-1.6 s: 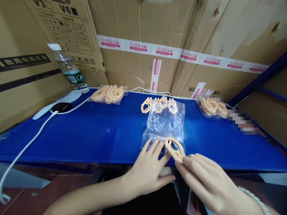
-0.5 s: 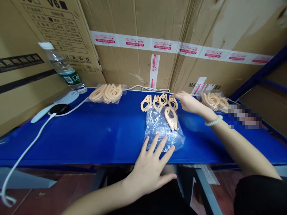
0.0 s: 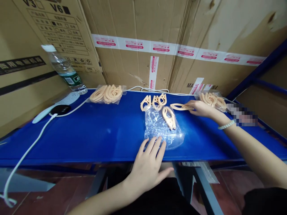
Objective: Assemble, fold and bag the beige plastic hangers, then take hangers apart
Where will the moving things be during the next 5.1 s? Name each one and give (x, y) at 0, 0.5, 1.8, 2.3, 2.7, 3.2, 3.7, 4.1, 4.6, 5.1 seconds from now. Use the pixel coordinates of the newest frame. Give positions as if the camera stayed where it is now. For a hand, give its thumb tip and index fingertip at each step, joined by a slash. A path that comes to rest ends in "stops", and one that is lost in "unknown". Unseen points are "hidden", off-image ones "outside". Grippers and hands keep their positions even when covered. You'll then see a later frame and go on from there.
clear plastic bag: (162, 129) (161, 128) (162, 132) (163, 139) (162, 137) (159, 137) (161, 140) (161, 139) (161, 137) (162, 137)
folded beige hanger: (181, 107) (174, 145) (149, 127) stops
folded beige hanger: (162, 99) (162, 99) (164, 101) (182, 108) (173, 173) (168, 133) (166, 130) (164, 128) stops
folded beige hanger: (157, 103) (157, 103) (157, 103) (157, 103) (157, 103) (157, 103) (157, 103) (158, 102) (169, 106) (169, 166)
left hand: (174, 167)/(166, 142) (171, 165)/(165, 146) (169, 167)/(167, 147) (168, 180)/(167, 157) (165, 177)/(165, 157) (163, 175)/(165, 157) (158, 174)/(161, 158) (153, 170)/(157, 158) stops
right hand: (190, 109)/(184, 108) (193, 167)/(182, 164) (171, 101)/(162, 96) (190, 108)/(186, 107) (190, 187)/(178, 182) (167, 146)/(167, 148) (165, 120)/(165, 118) (166, 103)/(156, 97) (176, 105)/(173, 104) (198, 213)/(178, 195)

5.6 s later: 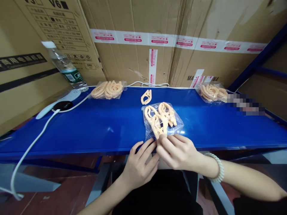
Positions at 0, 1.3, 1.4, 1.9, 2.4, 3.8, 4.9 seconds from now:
clear plastic bag: (163, 122) (164, 126) (164, 125) (165, 125) (166, 125) (165, 123) (161, 131)
folded beige hanger: (160, 127) (152, 115) (152, 115) (152, 115) (152, 115) hidden hidden
folded beige hanger: (146, 97) (147, 97) (147, 97) (163, 91) (178, 142) (166, 112) (168, 128)
left hand: (156, 160)/(161, 153) (157, 158)/(163, 146) (157, 158)/(164, 146) (158, 159)/(164, 146) (158, 131)/(160, 123) (156, 141)/(162, 139) (141, 137)/(148, 140)
right hand: (163, 148)/(163, 147) (155, 96)/(144, 92) (154, 96)/(144, 92) (173, 90)/(169, 89) (202, 166)/(187, 164) (190, 123)/(185, 120) (181, 129)/(183, 125)

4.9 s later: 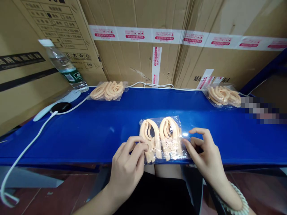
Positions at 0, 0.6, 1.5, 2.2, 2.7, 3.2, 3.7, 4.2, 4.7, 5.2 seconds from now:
clear plastic bag: (162, 140) (161, 141) (244, 127) (227, 98) (228, 93) stops
folded beige hanger: (170, 137) (169, 138) (270, 131) hidden hidden hidden hidden hidden hidden hidden
clear plastic bag: (108, 90) (108, 90) (108, 90) (108, 90) (108, 90) (110, 90) (111, 88) (109, 84) (167, 99) (164, 122)
bunch of folded beige hangers: (108, 90) (108, 90) (108, 90) (108, 90) (108, 90) (110, 90) (111, 88) (109, 84) (164, 102) (162, 120)
left hand: (139, 148)/(147, 152) (140, 165)/(145, 159) (215, 109)/(209, 117) (216, 84)/(211, 84) (189, 86)/(189, 85) (99, 82)/(98, 79) (102, 86)/(99, 85) (104, 80)/(100, 77) (150, 108)/(153, 107) (153, 111)/(151, 112)
right hand: (185, 140)/(188, 135) (184, 163)/(183, 149) outside/(284, 109) (236, 84)/(240, 84) (249, 64)/(239, 69) (131, 82)/(131, 85) (115, 83)/(118, 85) (114, 79)/(117, 78) (172, 100)/(172, 97) (197, 104)/(187, 101)

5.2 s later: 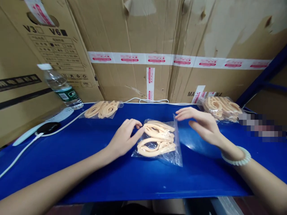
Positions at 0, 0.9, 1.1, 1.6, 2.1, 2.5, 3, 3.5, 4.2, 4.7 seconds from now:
clear plastic bag: (158, 141) (160, 138) (160, 137) (165, 128) (168, 120) (165, 114) (161, 112) (156, 103) (116, 98) (99, 108)
bunch of folded beige hangers: (157, 139) (155, 136) (155, 136) (160, 125) (170, 122) (172, 123) (172, 124) (172, 127) stops
left hand: (145, 130)/(143, 131) (147, 133)/(141, 130) (146, 133)/(144, 127) (152, 122)/(151, 110) (158, 106)/(164, 94) (157, 98)/(166, 89) (154, 91)/(167, 85) (156, 81)/(172, 79) (99, 86)/(106, 84) (124, 105)/(126, 96)
right hand: (190, 123)/(179, 121) (180, 135)/(175, 125) (180, 137)/(176, 124) (181, 128)/(177, 119) (184, 125)/(181, 127) (184, 120)/(179, 122) (184, 117)/(179, 118) (183, 115)/(180, 117) (183, 115)/(182, 120) (182, 133)/(181, 118)

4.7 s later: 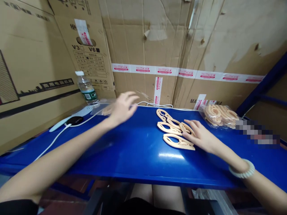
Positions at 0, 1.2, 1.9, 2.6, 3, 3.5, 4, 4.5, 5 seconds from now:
bunch of folded beige hangers: (174, 129) (165, 113) (163, 113) (164, 111) stops
beige folding hanger: hidden hidden hidden (151, 114) (168, 126) (165, 129) (164, 125) (162, 124) (166, 129)
beige hanger hook: hidden hidden hidden hidden hidden hidden hidden (175, 112) (188, 118)
left hand: (137, 106)/(138, 99) (164, 119)/(164, 106) (157, 117)/(159, 109) (156, 113)/(156, 107) (168, 131)/(166, 123) (162, 126)/(164, 123) (158, 122)/(157, 119) (151, 118)/(151, 119) (165, 129)/(169, 131)
right hand: (183, 133)/(183, 121) (168, 119)/(168, 108) (171, 121)/(169, 118) (171, 117)/(169, 117) (173, 128)/(169, 129) (170, 127)/(171, 131) (172, 126)/(171, 128) (180, 119)/(181, 121) (175, 124)/(177, 123)

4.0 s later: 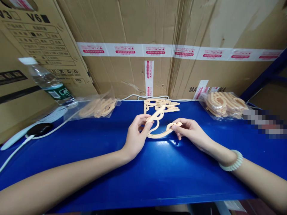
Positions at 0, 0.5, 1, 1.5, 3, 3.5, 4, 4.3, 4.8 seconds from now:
beige folding hanger: (159, 125) (157, 123) (163, 132) (160, 138) (151, 144) (151, 135) (154, 134) (156, 133) (160, 132)
beige hanger hook: hidden (173, 106) (191, 115) (189, 130) (193, 123) (187, 119) (185, 122) stops
left hand: (152, 122)/(150, 118) (143, 117)/(143, 117) (161, 134)/(166, 135) (164, 135)/(166, 133) (166, 133)/(164, 143) (158, 124)/(163, 120) (156, 123)/(162, 117) (156, 122)/(160, 115) (162, 125)/(165, 126)
right hand: (170, 126)/(169, 127) (180, 116)/(182, 118) (175, 124)/(176, 121) (169, 134)/(170, 133) (179, 125)/(175, 128) (187, 123)/(184, 118) (185, 121)/(183, 115) (169, 142)/(161, 137) (165, 146)/(164, 145)

